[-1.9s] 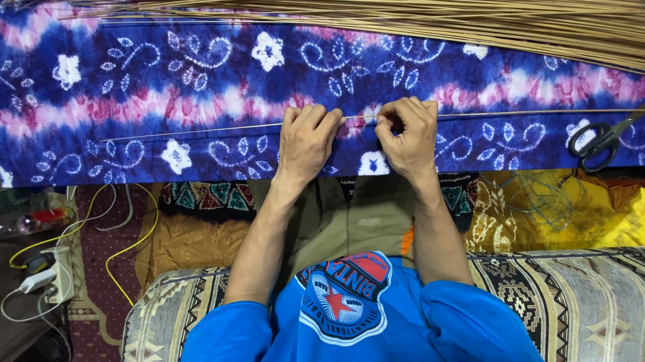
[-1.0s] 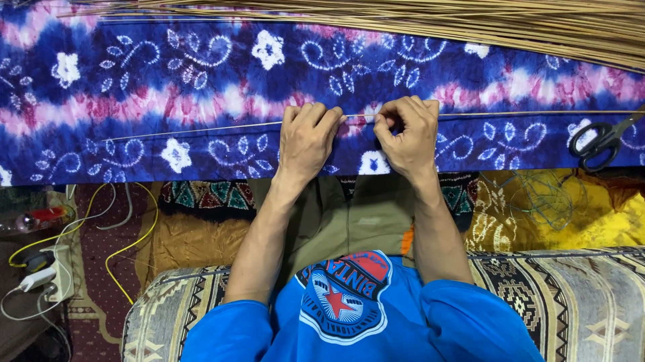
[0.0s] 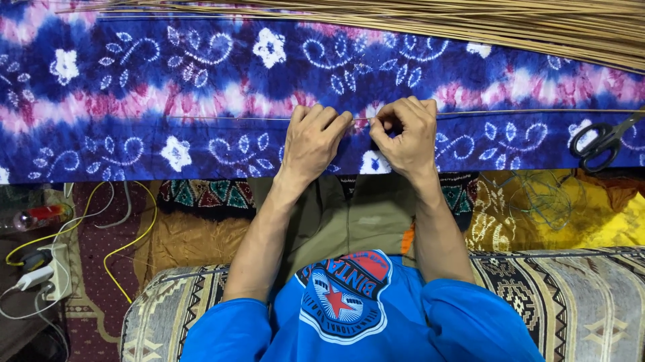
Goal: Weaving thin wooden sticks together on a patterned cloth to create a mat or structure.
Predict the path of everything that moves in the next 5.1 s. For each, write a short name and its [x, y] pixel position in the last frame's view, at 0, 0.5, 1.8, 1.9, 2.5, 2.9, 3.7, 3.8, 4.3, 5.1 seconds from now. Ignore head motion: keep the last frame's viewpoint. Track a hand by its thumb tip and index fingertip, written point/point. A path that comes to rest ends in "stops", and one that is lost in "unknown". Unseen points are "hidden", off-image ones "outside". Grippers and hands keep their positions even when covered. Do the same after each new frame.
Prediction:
right hand: [371, 118]/[379, 122] [369, 118]/[380, 122] [377, 120]/[381, 120] [381, 118]/[381, 118] [381, 117]/[384, 115] [383, 118]/[390, 115] [382, 115]/[380, 113] [378, 117]/[375, 117] [367, 119]/[365, 129] [365, 121]/[366, 135]

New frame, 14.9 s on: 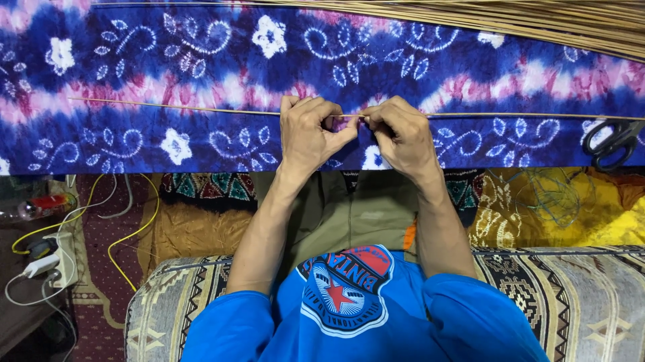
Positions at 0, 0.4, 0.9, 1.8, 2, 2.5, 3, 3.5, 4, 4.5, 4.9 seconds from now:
long thin wooden stick: [362, 116] [362, 115] [362, 116] [364, 113] [365, 112] [369, 110] [390, 90] [414, 54] [403, 65] [401, 68] [403, 71]
left hand: [356, 119]/[341, 121] [350, 118]/[341, 121] [348, 123]/[343, 119] [347, 114]/[351, 113] [347, 114]/[350, 113] [345, 109]/[347, 108] [351, 84]/[351, 83] [378, 64]/[371, 40] [370, 69]/[363, 69] [361, 72]/[361, 72] [361, 73]/[361, 73]
right hand: [368, 116]/[375, 131] [367, 114]/[375, 128] [367, 115]/[375, 130] [371, 113]/[378, 126] [371, 113]/[378, 126] [375, 109]/[381, 122] [393, 92]/[391, 97] [399, 61]/[395, 56] [387, 67]/[383, 64] [386, 70]/[382, 69] [388, 71]/[381, 70]

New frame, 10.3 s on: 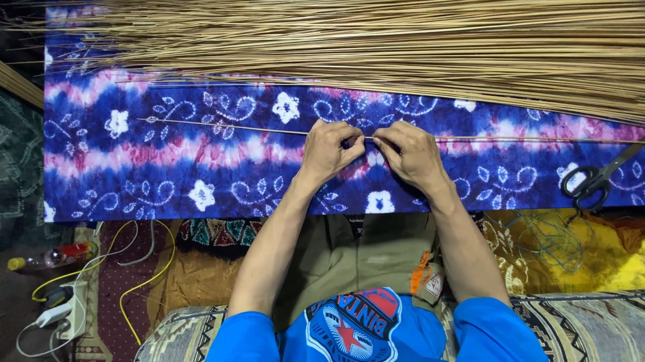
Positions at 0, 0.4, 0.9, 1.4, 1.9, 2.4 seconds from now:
long thin wooden stick: [387, 138] [387, 138] [391, 133] [394, 133] [384, 152] [358, 180]
left hand: [366, 139]/[362, 138] [367, 143]/[362, 137] [356, 125]/[359, 125] [358, 133]/[353, 132] [312, 154]/[310, 154] [345, 183]/[345, 182]
right hand: [376, 140]/[374, 135] [378, 140]/[375, 136] [379, 134]/[380, 133] [383, 135]/[384, 132] [415, 154]/[416, 151] [371, 181]/[373, 179]

